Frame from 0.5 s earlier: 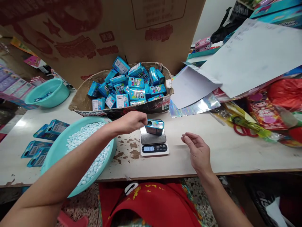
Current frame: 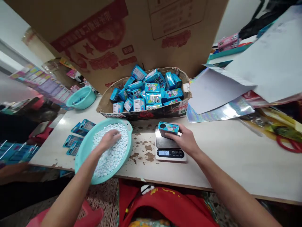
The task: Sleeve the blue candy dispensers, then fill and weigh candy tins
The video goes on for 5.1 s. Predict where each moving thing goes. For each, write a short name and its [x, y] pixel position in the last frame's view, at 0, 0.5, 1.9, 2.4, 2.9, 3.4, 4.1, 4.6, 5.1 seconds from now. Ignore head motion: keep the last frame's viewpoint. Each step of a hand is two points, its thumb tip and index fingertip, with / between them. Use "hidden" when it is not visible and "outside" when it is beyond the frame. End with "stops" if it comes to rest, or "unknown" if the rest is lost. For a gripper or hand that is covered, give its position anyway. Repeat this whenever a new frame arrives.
blue candy tin: [168, 130] [110, 141] [141, 137] [165, 132] stops
blue candy tin: hidden hidden hidden hidden hidden [144, 144] [164, 178] [184, 174] [196, 171]
left hand: [121, 133]/[120, 134] [83, 134]/[85, 138] [99, 146]/[98, 141] [114, 154]/[114, 144] [116, 156]/[114, 146] [117, 153]/[117, 145] [97, 142]/[97, 139] [120, 135]/[120, 133] [158, 126]/[162, 127]
right hand: [167, 134]/[171, 123] [103, 150]/[104, 139] [131, 144]/[137, 131] [158, 110]/[162, 98] [147, 108]/[147, 98] [139, 156]/[140, 133] [159, 184]/[159, 167] [178, 180]/[177, 164] [189, 175]/[188, 161]

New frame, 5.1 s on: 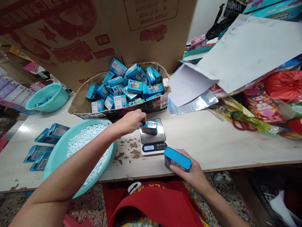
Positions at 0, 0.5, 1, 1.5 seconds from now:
blue candy tin: [177, 161] [178, 162] [189, 158] [191, 153]
left hand: [140, 123]/[144, 123] [146, 118]/[146, 118] [130, 123]/[129, 124] [147, 121]/[142, 113]
right hand: [171, 165]/[170, 153] [173, 167]/[171, 154] [183, 159]/[186, 148] [183, 153]/[190, 143]

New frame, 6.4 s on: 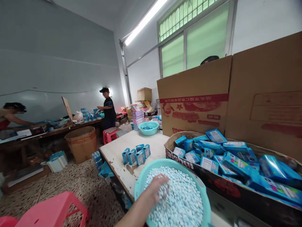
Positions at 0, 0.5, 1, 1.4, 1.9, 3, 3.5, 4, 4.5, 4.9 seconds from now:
blue candy tin: hidden [185, 186] [171, 175] [171, 174] [175, 180] [187, 186] [179, 182] stops
left hand: [170, 178]/[168, 178] [161, 160]/[160, 165] [164, 154]/[162, 157] [168, 151]/[165, 155] [171, 152]/[168, 158] [181, 197]/[179, 190] [169, 158]/[166, 160] [168, 154]/[165, 158] [170, 153]/[167, 158] [172, 153]/[169, 158]

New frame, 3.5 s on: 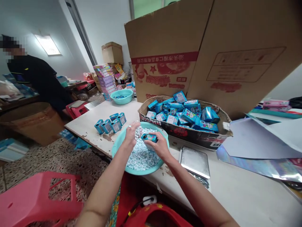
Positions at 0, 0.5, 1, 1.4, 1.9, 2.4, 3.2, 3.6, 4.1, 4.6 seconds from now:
blue candy tin: [150, 140] [148, 141] [149, 140] [148, 140] [149, 139] [155, 142] [198, 153] stops
blue candy tin: hidden hidden hidden hidden hidden hidden [195, 114] [184, 115] [196, 118] [154, 142]
left hand: [141, 124]/[139, 126] [140, 121]/[137, 125] [141, 120]/[139, 125] [143, 119]/[141, 124] [145, 120]/[143, 124] [152, 135]/[154, 135] [152, 153]/[150, 144] [149, 151]/[151, 145] [148, 141]/[146, 139] unknown
right hand: [145, 141]/[148, 134] [140, 141]/[144, 135] [141, 140]/[144, 134] [142, 138]/[145, 133] [143, 138]/[146, 133] [150, 141]/[152, 135] [207, 140]/[214, 132] [183, 110]/[186, 110] [192, 123]/[191, 114] [151, 145]/[155, 138]

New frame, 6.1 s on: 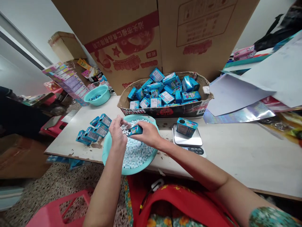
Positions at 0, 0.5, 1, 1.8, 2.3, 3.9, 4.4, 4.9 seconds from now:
blue candy tin: [135, 131] [137, 133] [139, 129] [129, 133] [129, 132] [236, 149] [233, 150] [234, 150]
right hand: [131, 138]/[135, 130] [133, 138]/[136, 129] [134, 129]/[138, 122] [125, 138]/[129, 130] [125, 136]/[129, 129] [237, 146]/[243, 141] [237, 149]/[243, 144] [237, 150]/[242, 144]

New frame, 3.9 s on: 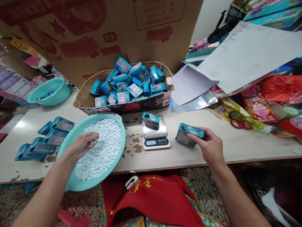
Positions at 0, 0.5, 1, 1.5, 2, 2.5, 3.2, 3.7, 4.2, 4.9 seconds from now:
blue candy tin: [151, 121] [151, 121] [151, 121] [151, 121] [152, 120] [151, 133] [109, 133] [112, 135] [113, 134] [115, 136]
right hand: [189, 134]/[194, 128] [190, 136]/[195, 130] [190, 136]/[194, 130] [188, 139]/[194, 133] [188, 139]/[193, 132] [151, 144]/[156, 129] [96, 148]/[95, 138] [104, 148]/[101, 138] [102, 148]/[101, 139] [104, 149]/[108, 137]

